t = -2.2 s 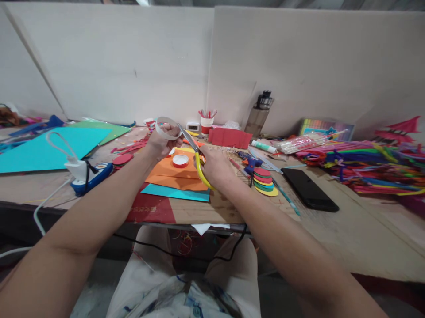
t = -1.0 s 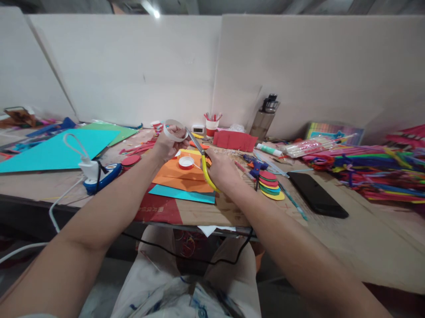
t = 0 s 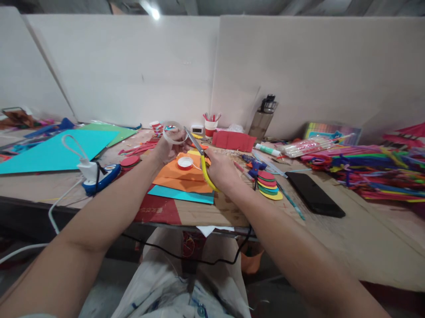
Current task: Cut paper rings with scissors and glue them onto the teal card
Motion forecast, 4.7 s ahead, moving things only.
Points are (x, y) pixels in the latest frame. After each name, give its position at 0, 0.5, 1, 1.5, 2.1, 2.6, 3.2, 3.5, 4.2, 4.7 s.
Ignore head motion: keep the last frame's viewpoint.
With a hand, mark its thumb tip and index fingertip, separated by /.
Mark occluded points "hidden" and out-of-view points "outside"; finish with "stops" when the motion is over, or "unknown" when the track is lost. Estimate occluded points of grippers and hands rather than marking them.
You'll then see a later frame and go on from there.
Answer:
white paper ring: (175, 133) (175, 134) (174, 133) (186, 143) (198, 157) (203, 153) (193, 150) (194, 152) (201, 152) (202, 150)
scissors with yellow and red handles: (203, 157) (202, 157) (202, 157) (217, 148) (216, 147) (217, 152) (217, 149) (214, 148) (222, 147) (224, 146)
left hand: (187, 130)/(186, 136) (189, 130)/(186, 135) (189, 131)/(186, 136) (197, 146)/(191, 151) (207, 162)/(202, 165) (205, 148)/(205, 145) (190, 146)/(194, 144) (189, 147)/(192, 145) (198, 141)/(197, 143) (197, 142)/(197, 136)
right hand: (207, 161)/(203, 153) (203, 160)/(202, 153) (205, 160)/(202, 153) (209, 146)/(209, 147) (201, 153)/(207, 144) (202, 156)/(206, 153) (203, 148)/(207, 147) (199, 153)/(206, 143) (207, 149)/(214, 145) (209, 147)/(216, 142)

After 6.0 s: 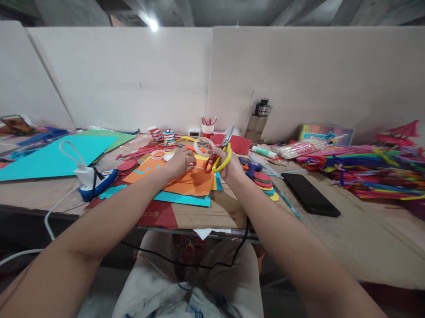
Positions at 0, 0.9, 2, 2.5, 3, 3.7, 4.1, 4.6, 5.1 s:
white paper ring: (204, 147) (211, 142) (186, 147) (184, 145) (177, 141) (177, 137) stops
scissors with yellow and red handles: (222, 150) (230, 148) (212, 155) (214, 150) (205, 154) (201, 158) stops
left hand: (194, 166)/(194, 168) (202, 239)/(203, 249) (196, 144)/(195, 147) (196, 144)/(191, 146) (189, 138)/(183, 140) (187, 137)/(180, 141) (186, 139)/(180, 141) stops
right hand: (210, 146)/(216, 148) (220, 139)/(223, 144) (201, 146)/(203, 152) (202, 156)/(205, 143) (198, 158)/(199, 157) (194, 162)/(199, 164) stops

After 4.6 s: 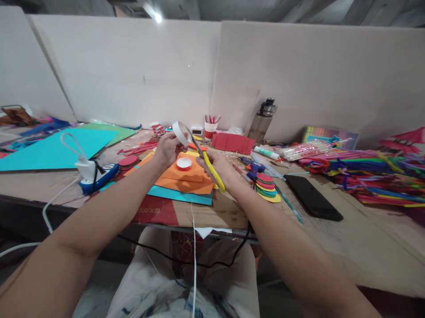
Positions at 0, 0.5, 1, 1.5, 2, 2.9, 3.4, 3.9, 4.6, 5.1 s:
right hand: (195, 159)/(200, 164) (195, 158)/(200, 164) (195, 160)/(198, 162) (196, 160)/(199, 164) (196, 160)/(199, 165) (198, 159)/(198, 162) (198, 160)/(197, 154) (202, 160)/(199, 156) stops

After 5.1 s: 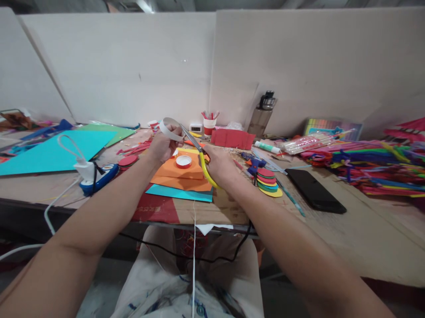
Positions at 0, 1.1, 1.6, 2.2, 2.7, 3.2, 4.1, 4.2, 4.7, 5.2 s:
right hand: (204, 157)/(199, 151) (203, 163)/(201, 159) (207, 162)/(202, 158) (204, 160)/(201, 153) stops

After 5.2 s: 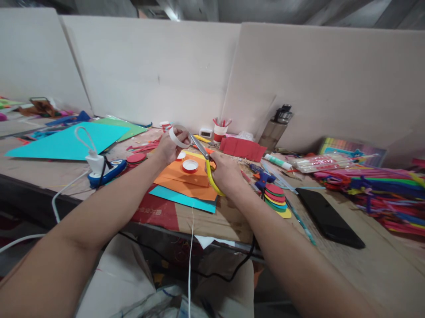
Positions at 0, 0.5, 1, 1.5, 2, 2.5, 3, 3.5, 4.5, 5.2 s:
left hand: (190, 131)/(186, 135) (193, 134)/(190, 139) (193, 134)/(189, 139) (190, 132)/(187, 137) (193, 135)/(190, 140) (192, 134)/(189, 138) (194, 136)/(190, 142) (195, 136)/(191, 142) (192, 134)/(189, 138) (190, 132)/(187, 136)

